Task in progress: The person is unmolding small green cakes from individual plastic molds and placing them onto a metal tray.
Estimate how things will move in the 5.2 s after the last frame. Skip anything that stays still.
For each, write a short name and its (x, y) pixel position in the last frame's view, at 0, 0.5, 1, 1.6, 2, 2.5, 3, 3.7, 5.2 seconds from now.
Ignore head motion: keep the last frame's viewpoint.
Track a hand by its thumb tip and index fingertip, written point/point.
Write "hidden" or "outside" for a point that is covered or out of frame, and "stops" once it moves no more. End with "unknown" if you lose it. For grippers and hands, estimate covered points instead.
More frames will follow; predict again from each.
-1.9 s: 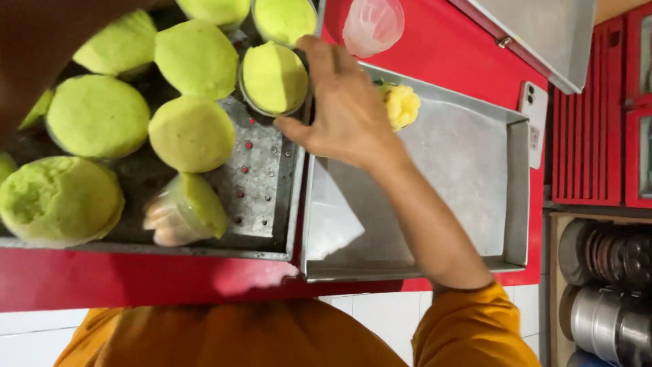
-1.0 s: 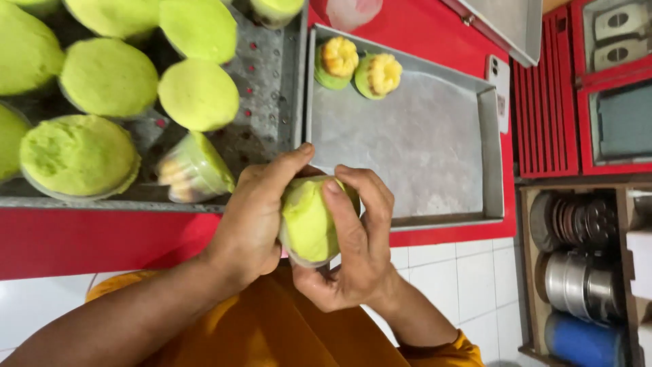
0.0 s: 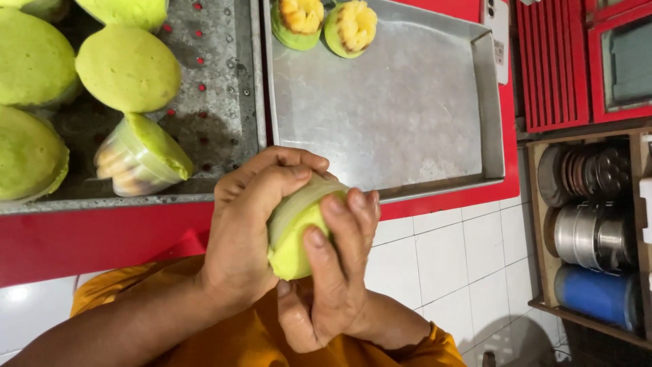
green cake with yellow fluted top: (304, 232) (313, 224) (323, 212) (330, 201) (337, 213) (338, 225) (403, 177) (436, 167) (401, 24)
clear plastic cake mold: (302, 202) (309, 198) (313, 187) (322, 177) (332, 195) (335, 206) (381, 181) (445, 164) outside
left hand: (298, 171)/(316, 175) (308, 165)/(326, 177) (297, 161)/(326, 156) (301, 152)/(330, 152) (327, 174)/(364, 182) (347, 179)/(362, 187) (418, 168)/(401, 139) (473, 164)/(479, 135) outside
right hand: (294, 286)/(316, 233) (310, 276)/(299, 251) (303, 280)/(348, 219) (305, 262)/(352, 196) (324, 261)/(340, 221) (336, 255)/(332, 228) (378, 240)/(418, 219) (380, 216)/(409, 180) (391, 32)/(411, 7)

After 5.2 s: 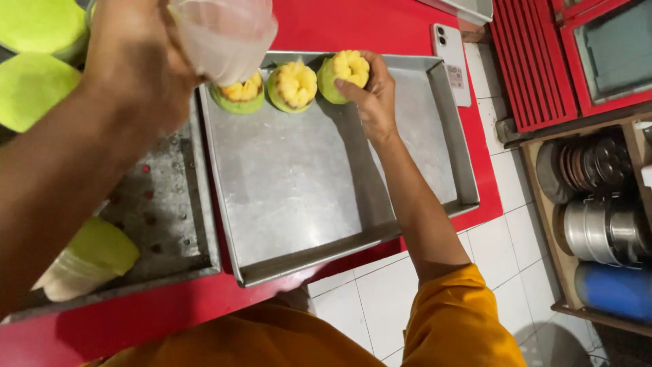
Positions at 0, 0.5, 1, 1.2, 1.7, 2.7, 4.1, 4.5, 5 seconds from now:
green cake with yellow fluted top: (343, 76) (339, 91) stops
clear plastic cake mold: (224, 36) (311, 9) (237, 12) (237, 12) (237, 12) hidden hidden hidden hidden
green cake with yellow fluted top: (90, 258) (90, 258) (90, 258) (90, 258) (102, 244) (217, 344) (251, 354) (249, 355) (257, 338)
clear plastic cake mold: (77, 270) (77, 270) (77, 270) (77, 270) (102, 257) (194, 331) (231, 329) (239, 322) (236, 311)
right hand: (337, 83)/(353, 58) outside outside outside (115, 255)/(122, 232) outside/(220, 344) outside/(268, 359) outside/(241, 366) outside/(287, 340)

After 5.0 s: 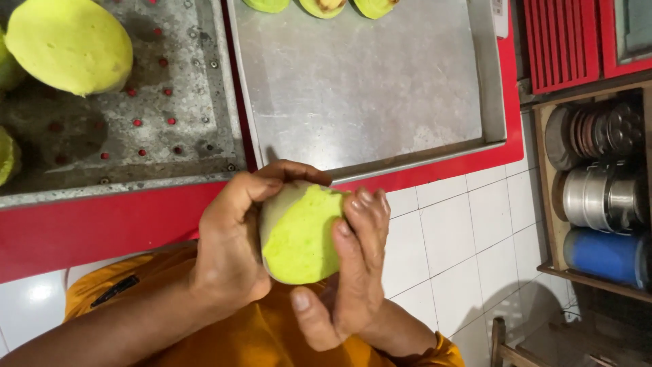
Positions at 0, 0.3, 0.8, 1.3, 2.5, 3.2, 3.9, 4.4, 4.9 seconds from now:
green cake with yellow fluted top: (303, 233) (302, 230) (302, 229) (292, 224) (359, 181) (348, 160) (353, 158) (356, 163) (391, 148)
clear plastic cake mold: (282, 206) (287, 202) (292, 198) (284, 195) (355, 179) (341, 161) (267, 149) (271, 235) (309, 226)
left hand: (274, 180)/(312, 175) (283, 161)/(319, 183) (291, 162)/(320, 183) (269, 154)/(312, 178) (383, 197)/(380, 181) (405, 249)/(398, 150) (284, 77)/(278, 44) (298, 179)/(328, 172) (338, 175)/(354, 154)
right hand: (306, 295)/(343, 228) (285, 289)/(319, 229) (302, 296)/(309, 254) (273, 290)/(324, 223) (362, 148)/(325, 146) (369, 136)/(326, 128) (384, 155)/(337, 117) (396, 165)/(366, 114) (389, 177)/(383, 117)

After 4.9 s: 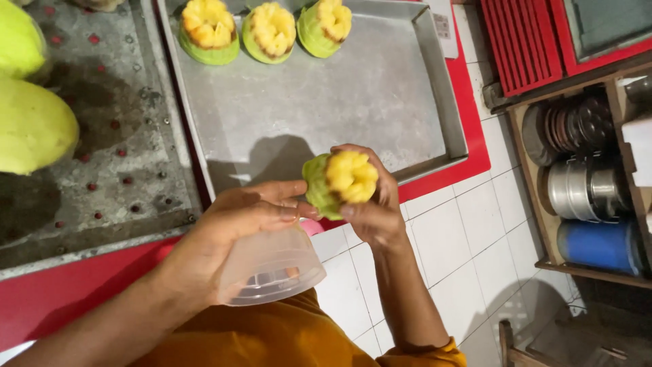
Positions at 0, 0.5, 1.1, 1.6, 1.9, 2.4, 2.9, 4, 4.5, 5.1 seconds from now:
green cake with yellow fluted top: (324, 26) (324, 26) (324, 26) (324, 26) (324, 26) (314, 31) (311, 33) (316, 29) (307, 26) (314, 31)
green cake with yellow fluted top: (340, 182) (394, 38) (369, 23) (362, 6) (362, 6) (362, 6) (362, 6) (362, 6) (362, 6) (358, 27)
clear plastic cake mold: (270, 265) (243, 212) (243, 221) (249, 216) (250, 216) (252, 216) (253, 216) (240, 220) (239, 217) (243, 210)
left hand: (289, 215)/(310, 189) (250, 163)/(283, 160) (254, 176)/(282, 171) (255, 169)/(281, 166) (254, 171)/(278, 167) (255, 171)/(277, 167) (254, 171)/(273, 168) (247, 170)/(276, 173) (245, 171)/(274, 171) (243, 157)/(274, 165)
right hand: (344, 209)/(336, 149) (395, 43)/(397, 32) (359, 34)/(381, 4) (263, 62)/outside (249, 57)/outside (310, 57)/outside (304, 53)/outside (339, 47)/outside (296, 56)/outside (370, 46)/(382, 11)

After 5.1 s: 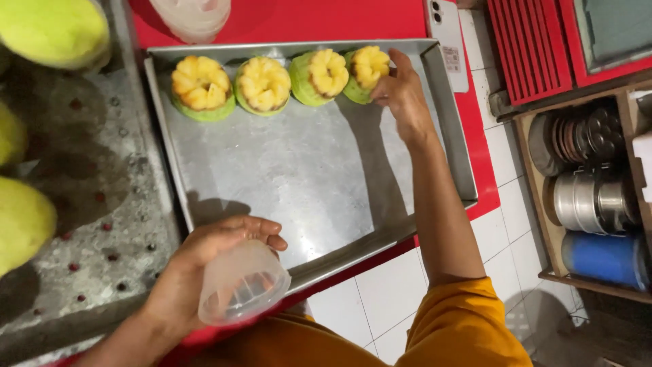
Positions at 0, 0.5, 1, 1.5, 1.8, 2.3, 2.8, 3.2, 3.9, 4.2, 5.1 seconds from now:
clear plastic cake mold: (242, 283) (237, 159) outside (180, 25) stops
green cake with yellow fluted top: hidden outside outside outside (38, 333) (122, 357) (187, 327) (199, 338) (209, 334) (214, 335) (230, 361)
left hand: (242, 230)/(276, 232) (192, 217)/(258, 205) outside outside outside (63, 347)/(89, 319) (114, 321)/outside (154, 333)/outside (145, 327)/(181, 317) (161, 328)/(206, 319) (159, 366)/(200, 356)
right hand: (380, 93)/(392, 50) (229, 194)/(198, 110) (159, 12)/outside outside outside outside outside outside outside outside outside

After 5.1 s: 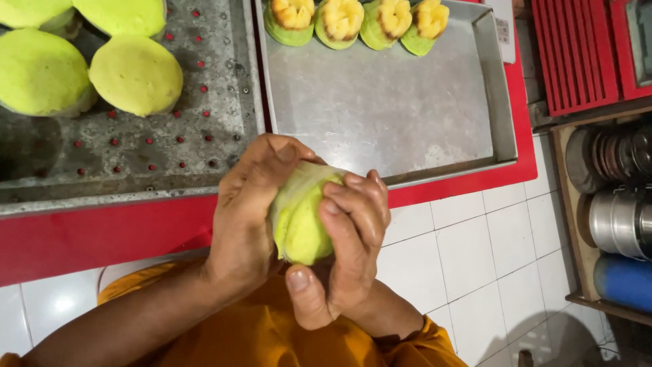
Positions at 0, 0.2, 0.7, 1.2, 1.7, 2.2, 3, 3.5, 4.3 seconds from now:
green cake with yellow fluted top: (306, 216) (306, 216) (314, 202) (368, 189) (382, 165) (390, 140) (458, 92) (471, 31) (463, 19)
clear plastic cake mold: (296, 189) (300, 187) (305, 186) (363, 194) (393, 174) (305, 201) (317, 167) (311, 177) (319, 185)
left hand: (287, 150)/(307, 163) (285, 157)/(320, 161) (292, 150)/(309, 162) (401, 213)/(382, 152) (430, 221)/(424, 156) (317, 154)/(334, 159) (323, 122)/(348, 134) (318, 141)/(343, 148) (326, 151)/(347, 161)
right hand: (303, 272)/(326, 208) (286, 280)/(309, 216) (312, 265)/(338, 211) (388, 163)/(337, 159) (376, 169)/(347, 168) (393, 172)/(382, 111) (443, 109)/(452, 83) (453, 41)/(477, 30) (391, 85)/(388, 67)

